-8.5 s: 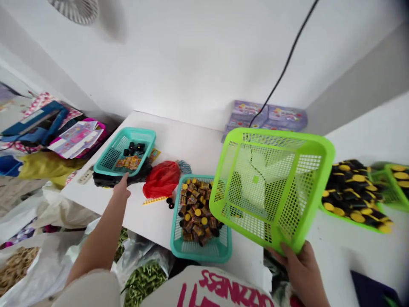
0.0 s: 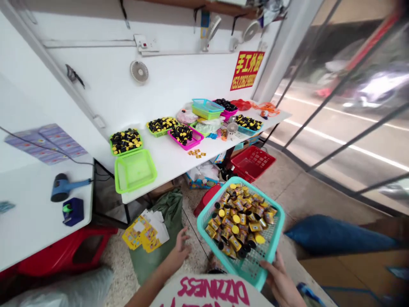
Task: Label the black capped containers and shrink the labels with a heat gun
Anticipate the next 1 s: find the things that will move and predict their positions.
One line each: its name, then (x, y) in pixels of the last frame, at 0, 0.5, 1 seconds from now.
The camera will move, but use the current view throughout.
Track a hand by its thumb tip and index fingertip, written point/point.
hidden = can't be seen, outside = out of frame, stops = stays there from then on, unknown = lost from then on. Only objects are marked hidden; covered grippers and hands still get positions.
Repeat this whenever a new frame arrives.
teal basket full of labeled containers: (240, 227) (266, 208) (265, 177)
right hand: (258, 258)/(265, 241) (281, 232)/(285, 222) (268, 193)/(279, 192)

